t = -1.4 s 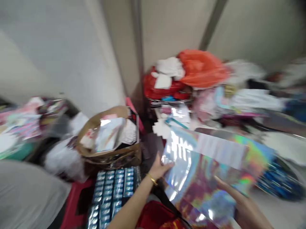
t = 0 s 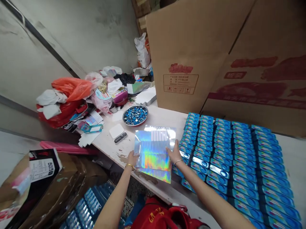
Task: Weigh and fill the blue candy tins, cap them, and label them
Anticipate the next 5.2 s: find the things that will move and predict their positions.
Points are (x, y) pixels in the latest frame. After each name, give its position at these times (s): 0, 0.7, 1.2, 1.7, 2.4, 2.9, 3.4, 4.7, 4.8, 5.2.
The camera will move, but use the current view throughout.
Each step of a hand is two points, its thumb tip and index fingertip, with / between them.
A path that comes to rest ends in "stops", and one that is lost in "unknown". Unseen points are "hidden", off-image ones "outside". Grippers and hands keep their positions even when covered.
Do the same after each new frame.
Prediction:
holographic label sheet: (154, 151) (145, 157) (252, 221) (261, 198) (243, 176) (241, 172) stops
spare holographic label sheets: (158, 172) (151, 154) (148, 144) stops
holographic sticker label: hidden hidden hidden hidden hidden (272, 133) (285, 131) (268, 119) stops
left hand: (139, 154)/(137, 152) (127, 156)/(129, 154) (212, 179)/(209, 177) (262, 156)/(257, 155) (252, 143)/(253, 143) (269, 130)/(261, 131) (282, 126)/(272, 128) (264, 118)/(256, 111) (264, 118)/(257, 112) (257, 126)/(257, 126)
right hand: (166, 146)/(169, 140) (151, 136)/(151, 137) (235, 178)/(232, 182) (303, 162)/(299, 170) (257, 140)/(253, 144) (296, 137)/(272, 136) (296, 132)/(286, 137) (275, 121)/(274, 123) (274, 124)/(273, 125) (286, 132)/(279, 121)

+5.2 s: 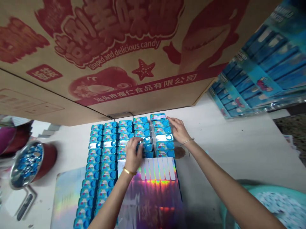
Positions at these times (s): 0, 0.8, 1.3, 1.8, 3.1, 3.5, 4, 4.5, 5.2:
holographic label sheet: (151, 194) (151, 194) (151, 194) (156, 198) (165, 193) (165, 193) (165, 193) (165, 193) (164, 196)
holographic sticker label: hidden hidden hidden hidden (161, 145) (164, 122) stops
left hand: (141, 144)/(144, 141) (150, 123)/(157, 115) (150, 125)/(156, 115) (143, 166)/(141, 165) (154, 144)/(151, 145) (157, 122)/(157, 123) (158, 123)/(152, 118) (145, 159)/(145, 154) (144, 188)/(147, 187)
right hand: (175, 127)/(167, 117) (173, 123)/(166, 114) (175, 126)/(167, 119) (146, 167)/(144, 162) (167, 143)/(168, 150) (172, 120)/(172, 126) (173, 130)/(167, 122) (158, 154)/(156, 150) (149, 160)/(151, 163)

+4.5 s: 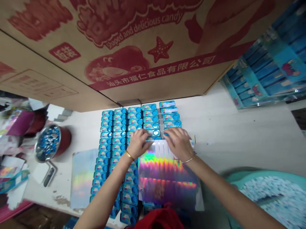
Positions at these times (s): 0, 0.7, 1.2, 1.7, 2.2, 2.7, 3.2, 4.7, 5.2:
holographic label sheet: (168, 174) (167, 174) (165, 174) (165, 174) (165, 174) (165, 174) (168, 188) (170, 179) (170, 179)
holographic sticker label: hidden hidden (161, 141) (176, 115) (174, 116) stops
left hand: (153, 141)/(152, 137) (151, 165)/(154, 164) (155, 139)/(150, 142) (168, 115)/(168, 116) (168, 116)/(161, 110) (150, 145)/(147, 143) (147, 156)/(151, 152) (171, 123)/(165, 116) (170, 123)/(164, 119)
right hand: (166, 136)/(164, 133) (156, 142)/(158, 145) (169, 142)/(167, 147) (184, 114)/(184, 118) (183, 122)/(177, 114) (174, 137)/(171, 133) (154, 147)/(154, 151) (183, 122)/(182, 122) (189, 134)/(182, 121)

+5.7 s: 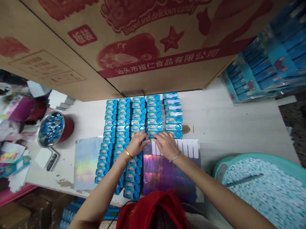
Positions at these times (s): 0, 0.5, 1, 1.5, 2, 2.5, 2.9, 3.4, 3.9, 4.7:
holographic sticker label: hidden hidden (154, 138) (179, 119) (177, 119) stops
holographic sticker label: hidden hidden hidden hidden hidden hidden hidden hidden (164, 136) (177, 126)
left hand: (150, 140)/(149, 140) (144, 160)/(147, 159) (147, 138)/(144, 139) (172, 117)/(172, 118) (171, 118)/(165, 113) (155, 129)/(155, 128) (144, 145)/(144, 145) (134, 162)/(133, 163) (157, 134)/(154, 137) (173, 125)/(166, 119)
right hand: (154, 139)/(153, 138) (152, 139)/(152, 143) (160, 141)/(159, 144) (188, 118)/(187, 123) (186, 122)/(181, 119) (187, 125)/(184, 122) (149, 143)/(148, 146) (147, 144)/(148, 144) (171, 136)/(172, 139) (185, 127)/(183, 125)

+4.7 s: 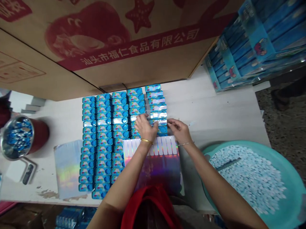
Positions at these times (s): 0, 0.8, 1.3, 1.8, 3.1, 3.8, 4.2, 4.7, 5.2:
holographic label sheet: (153, 165) (160, 172) (167, 213) outside (111, 198) (129, 173) (130, 172) (132, 167) (132, 167)
holographic sticker label: hidden hidden hidden hidden hidden hidden hidden (155, 156) (167, 135)
left hand: (156, 122)/(148, 117) (135, 172)/(131, 164) outside/(122, 217) unknown
right hand: (169, 123)/(167, 121) (177, 168)/(180, 164) outside unknown

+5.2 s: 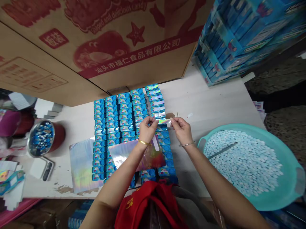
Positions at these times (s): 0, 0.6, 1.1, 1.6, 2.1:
left hand: (158, 120)/(156, 123) (157, 120)/(157, 122) (157, 120)/(151, 115) (147, 141)/(146, 141) (150, 143)/(152, 140)
right hand: (171, 119)/(171, 123) (168, 118)/(170, 121) (170, 126)/(165, 121) (154, 142)/(154, 140) (154, 138)/(155, 143)

